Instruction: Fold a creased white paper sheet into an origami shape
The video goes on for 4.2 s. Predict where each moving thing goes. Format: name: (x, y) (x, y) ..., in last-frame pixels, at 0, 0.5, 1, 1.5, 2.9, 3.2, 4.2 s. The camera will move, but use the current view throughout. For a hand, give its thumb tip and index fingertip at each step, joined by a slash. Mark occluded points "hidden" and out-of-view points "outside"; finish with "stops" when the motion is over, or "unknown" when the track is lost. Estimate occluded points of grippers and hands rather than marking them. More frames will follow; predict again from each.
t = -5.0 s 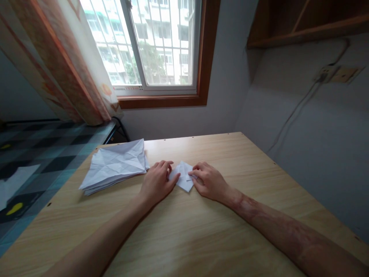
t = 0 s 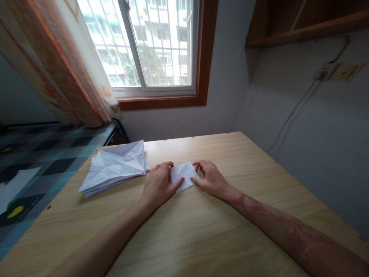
left hand: (182, 177)/(175, 166) (175, 174)/(177, 171) (179, 176)/(185, 176) (180, 179)/(189, 171) (185, 185)/(189, 172) (189, 190)/(195, 181) (178, 180)/(184, 180)
right hand: (193, 177)/(192, 168) (192, 178)/(191, 170) (192, 178)/(191, 169) (192, 178)/(190, 169) (192, 181)/(182, 171) (192, 178)/(184, 167) (197, 176)/(196, 173)

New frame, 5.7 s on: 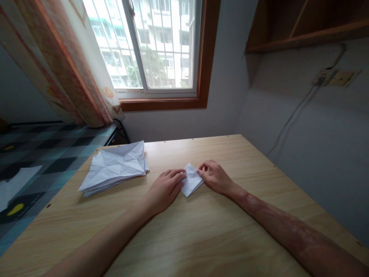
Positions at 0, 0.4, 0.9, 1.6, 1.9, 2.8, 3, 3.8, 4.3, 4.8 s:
small folded white origami paper: (191, 179) (191, 179) (189, 177) (191, 178) (191, 178) (187, 175) (185, 173) (185, 174) (189, 179) (182, 188)
left hand: (183, 183)/(188, 179) (181, 180)/(186, 179) (179, 186)/(182, 179) (185, 193)/(186, 186) (186, 194)/(186, 186) (187, 189)/(183, 185) (187, 187)/(186, 182) (186, 181)/(184, 186) (184, 181)/(184, 184) (183, 176)/(180, 185)
right hand: (199, 171)/(199, 174) (203, 173)/(194, 179) (191, 194)/(183, 184) (192, 191)/(189, 183) (192, 191)/(185, 182) (188, 194)/(190, 190) (190, 187)/(190, 189) (193, 181)/(192, 177) (195, 176)/(196, 167) (191, 189)/(188, 183)

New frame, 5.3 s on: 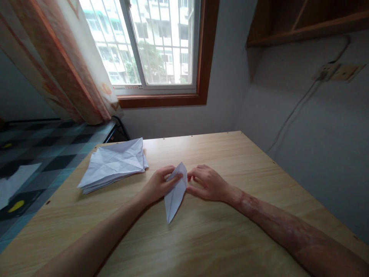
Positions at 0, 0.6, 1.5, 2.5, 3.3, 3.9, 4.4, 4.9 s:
small folded white origami paper: (176, 191) (177, 190) (176, 191) (185, 180) (188, 177) (189, 175) stops
left hand: (183, 175)/(183, 180) (183, 175)/(179, 181) (178, 175)/(176, 170) (177, 179)/(177, 181) (175, 177)/(178, 177) (177, 179)/(185, 177) (180, 180)/(184, 177) (180, 180)/(184, 177)
right hand: (186, 190)/(188, 182) (188, 193)/(184, 185) (189, 201)/(183, 195) (190, 194)/(186, 181) (195, 174)/(194, 168) (192, 178)/(191, 167) (192, 177)/(192, 164) (199, 168)/(198, 169)

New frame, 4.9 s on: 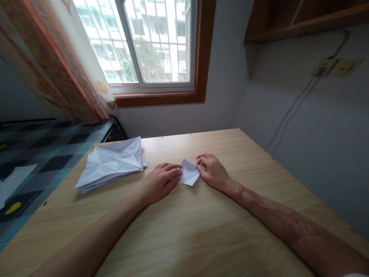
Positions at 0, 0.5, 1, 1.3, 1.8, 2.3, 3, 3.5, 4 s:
small folded white origami paper: (190, 172) (190, 175) (189, 176) (189, 175) (185, 172) (182, 169) (182, 171) (185, 173) (187, 182)
left hand: (179, 178)/(183, 175) (180, 179)/(183, 176) (179, 180)/(183, 176) (179, 179)/(183, 175) (182, 182)/(181, 179) (181, 180)/(183, 176) (181, 175)/(182, 177) (179, 175)/(180, 177) (186, 175)/(185, 179)
right hand: (198, 166)/(197, 167) (197, 164)/(199, 168) (196, 165)/(201, 174) (195, 170)/(193, 178) (189, 184)/(179, 174) (189, 186)/(183, 177) (192, 178)/(188, 175) (194, 170)/(194, 161) (189, 175)/(194, 175)

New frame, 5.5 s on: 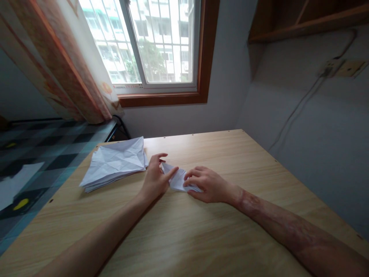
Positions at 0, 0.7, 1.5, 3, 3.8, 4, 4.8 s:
small folded white origami paper: (179, 179) (187, 175) (187, 176) (188, 178) (187, 177) (187, 177) (188, 181)
left hand: (176, 167)/(169, 157) (185, 178)/(181, 177) (182, 178)/(183, 173) (186, 182)/(186, 176) (185, 180)/(182, 175) (185, 182)/(181, 175) (187, 183)/(185, 177)
right hand: (189, 192)/(185, 189) (192, 178)/(193, 179) (193, 177)/(186, 167) (190, 180)/(191, 176) (190, 182)/(189, 178) stops

